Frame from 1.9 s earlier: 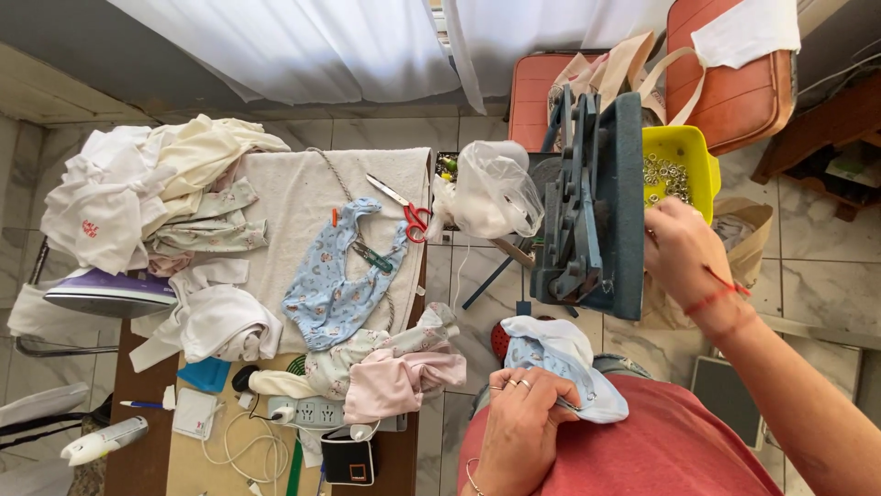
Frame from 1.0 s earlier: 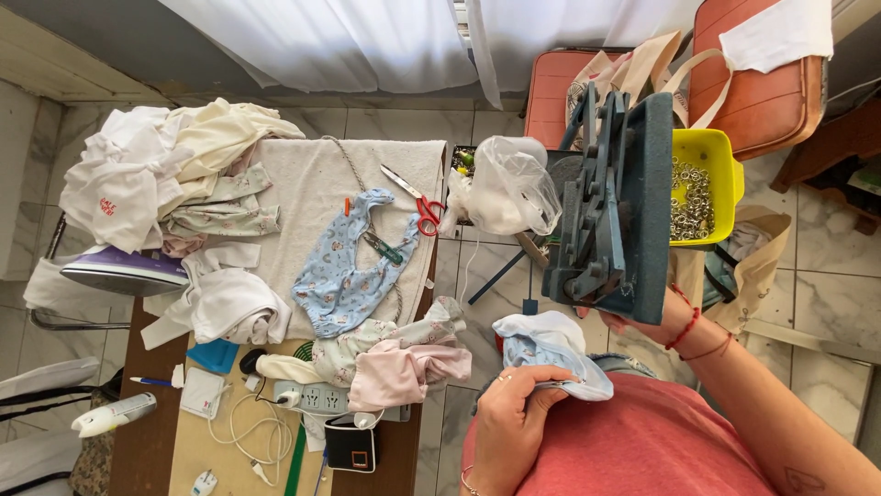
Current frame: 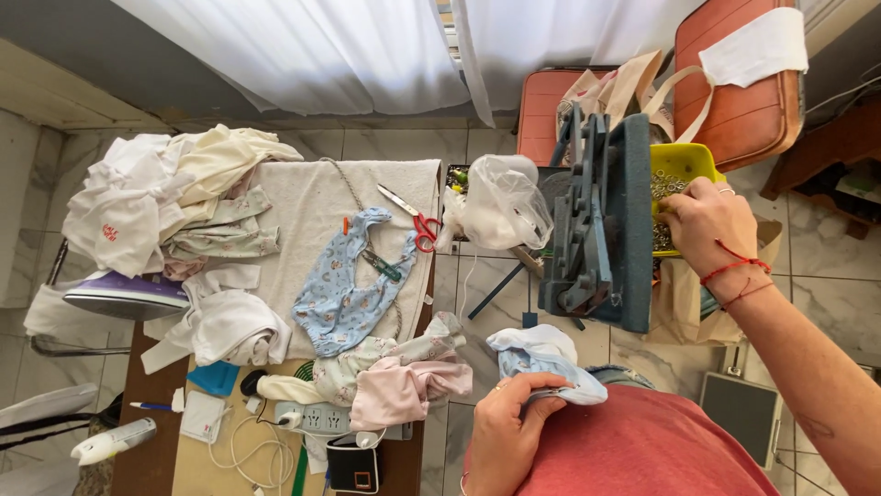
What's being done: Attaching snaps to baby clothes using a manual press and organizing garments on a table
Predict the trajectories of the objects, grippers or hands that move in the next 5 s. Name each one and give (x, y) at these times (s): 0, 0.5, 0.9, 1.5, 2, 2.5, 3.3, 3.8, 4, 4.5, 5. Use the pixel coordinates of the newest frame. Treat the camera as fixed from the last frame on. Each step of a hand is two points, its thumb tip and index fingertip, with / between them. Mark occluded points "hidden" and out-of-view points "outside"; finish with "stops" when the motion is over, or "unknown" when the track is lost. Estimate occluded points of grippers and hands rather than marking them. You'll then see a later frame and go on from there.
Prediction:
light blue printed baby garment with white part: (545, 364) (520, 359) (513, 354) (519, 350) (532, 384) (530, 379) (531, 375) stops
left hand: (560, 397)/(564, 384) (538, 381)/(536, 374) (542, 379)/(525, 372) (536, 380)/(520, 383) (542, 422)/(536, 444) (535, 423)/(546, 422) (544, 432)/(546, 426) (544, 432)/(547, 423) (546, 427)/(546, 432) (534, 438)/(547, 432) (538, 415)/(540, 423)
right hand: (662, 211)/(664, 210) (632, 265)/(632, 266) (584, 295)/(566, 280) (569, 359)/(563, 342) (572, 425)/(543, 384) (582, 442)/(566, 418) (571, 431)/(562, 422) (602, 447)/(567, 430) (577, 437)/(567, 425) (564, 447)/(557, 442) (564, 425)/(557, 416)

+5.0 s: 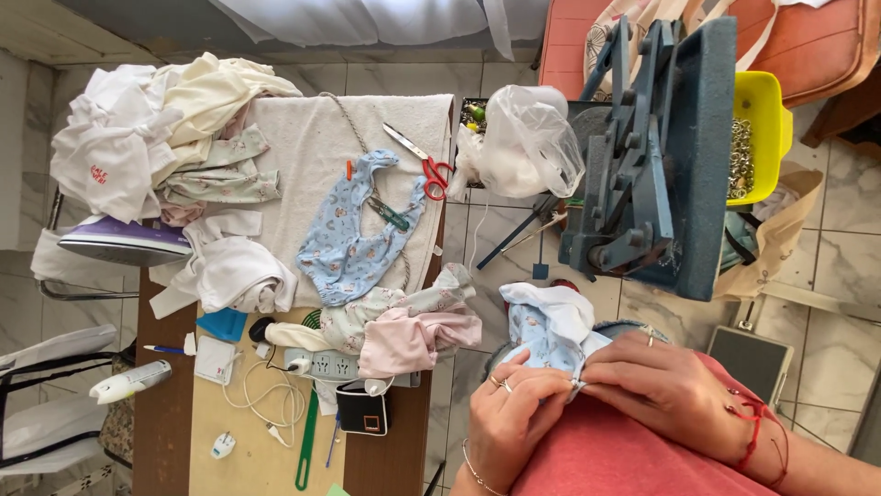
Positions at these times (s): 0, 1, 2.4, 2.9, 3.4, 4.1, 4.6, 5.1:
light blue printed baby garment with white part: (551, 336) (550, 341) (563, 333) (561, 305) (577, 285) (565, 273) (508, 251) (478, 272)
left hand: (563, 382)/(565, 390) (574, 397)/(578, 398) (601, 416)/(595, 397) (581, 349)/(575, 354) (563, 266)/(565, 268) (557, 262)/(554, 266) (546, 265)/(549, 266) (544, 271)/(540, 265)
right hand: (590, 392)/(583, 382) (611, 393)/(594, 360) (614, 392)/(617, 402) (598, 343)/(590, 347) (593, 267)/(597, 257) (625, 262)/(590, 247) (633, 258)/(585, 247) (612, 256)/(600, 231)

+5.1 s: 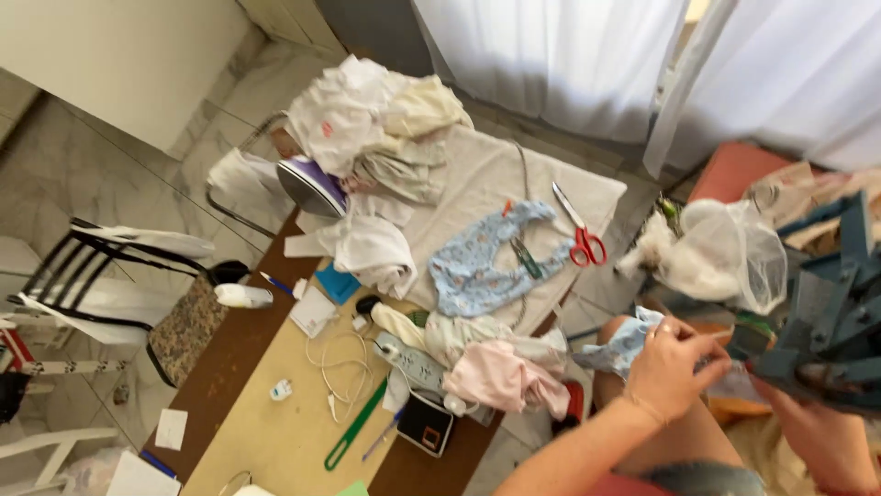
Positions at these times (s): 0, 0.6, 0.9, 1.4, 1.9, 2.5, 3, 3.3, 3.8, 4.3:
light blue printed baby garment with white part: (626, 344) (688, 472) (685, 465) (629, 438) (620, 412) (579, 377) (528, 343) (506, 301) stops
left hand: (728, 367)/(720, 360) outside/(675, 473) outside (653, 478)/(653, 459) (625, 453)/(641, 432) (614, 425)/(604, 393) (470, 296)/(459, 286) (503, 336)/(490, 313) (464, 307)/(454, 290) (381, 253)/(355, 248)
right hand: (768, 387)/(763, 359) (707, 486)/(699, 472) outside (678, 473)/(680, 470) (655, 439)/(646, 409) (630, 409)/(625, 407) (611, 398)/(611, 344) (665, 476)/(649, 454) (640, 445)/(629, 431) (559, 406)/(551, 391)

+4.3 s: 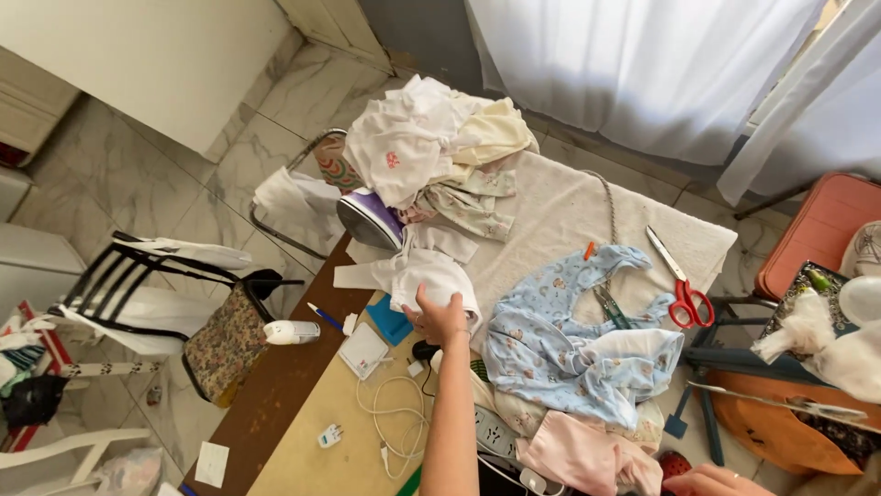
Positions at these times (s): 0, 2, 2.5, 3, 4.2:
white baby pants: (424, 107) (420, 120) (554, 261) (559, 274) (559, 274)
white baby shirt with teddy bear print: hidden hidden (395, 111) (419, 109) (592, 385)
left hand: (452, 295)/(421, 286) (429, 152)/(429, 135) (534, 243)/(529, 240) (454, 184)/(453, 185) (527, 348)/(518, 328)

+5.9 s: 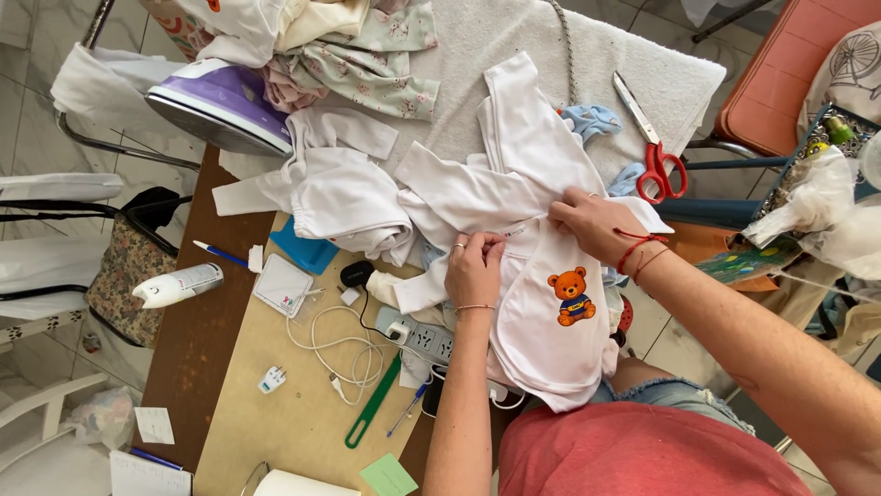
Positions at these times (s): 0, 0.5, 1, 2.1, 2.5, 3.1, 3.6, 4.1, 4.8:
white baby shirt with teddy bear print: (548, 303) (554, 300) (559, 295) (561, 295) stops
left hand: (503, 245)/(497, 243) (549, 229)/(535, 230) (551, 220)/(540, 221) (549, 220)/(542, 220) (549, 222)/(541, 220) (564, 242)/(540, 221) stops
right hand: (562, 226)/(559, 222) (570, 220)/(567, 222) (565, 224)/(566, 222) (562, 227)/(567, 223) (559, 224)/(563, 224) (573, 230)/(575, 231) (574, 239)/(574, 237) (573, 235)/(578, 236) (578, 228)/(581, 223)

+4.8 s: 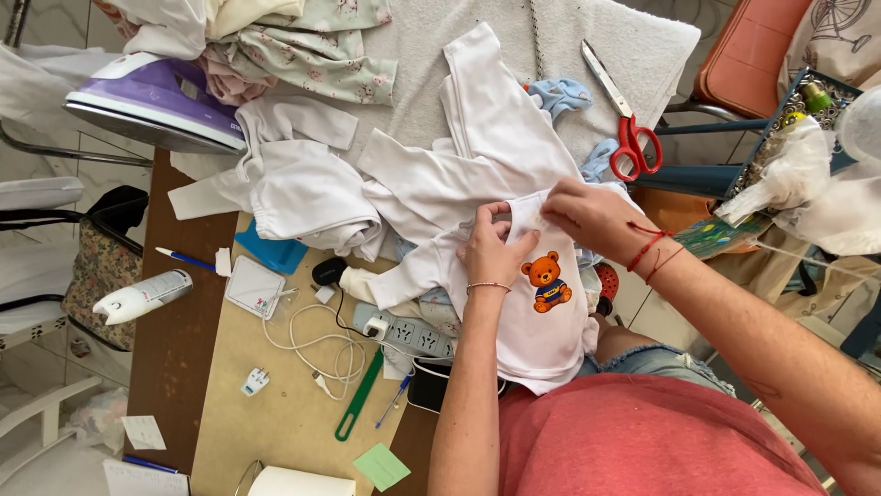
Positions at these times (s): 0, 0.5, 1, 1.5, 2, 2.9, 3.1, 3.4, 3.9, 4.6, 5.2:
left hand: (538, 234)/(508, 210) (539, 234)/(508, 211) (538, 241)/(515, 221) (538, 235)/(530, 234) (539, 237)/(527, 241) (536, 229)/(523, 238) (541, 230)/(525, 237) (546, 232)/(526, 239) (542, 237)/(526, 241) (535, 231)/(521, 234) (537, 231)/(525, 234)
right hand: (548, 217)/(551, 211) (542, 226)/(547, 224) (553, 210)/(552, 205) (550, 229)/(547, 226) (554, 206)/(556, 203) (548, 222)/(546, 223) (549, 217)/(550, 222) (547, 217)/(550, 221) (545, 215)/(550, 222) (562, 204)/(545, 201) (546, 217)/(547, 218)

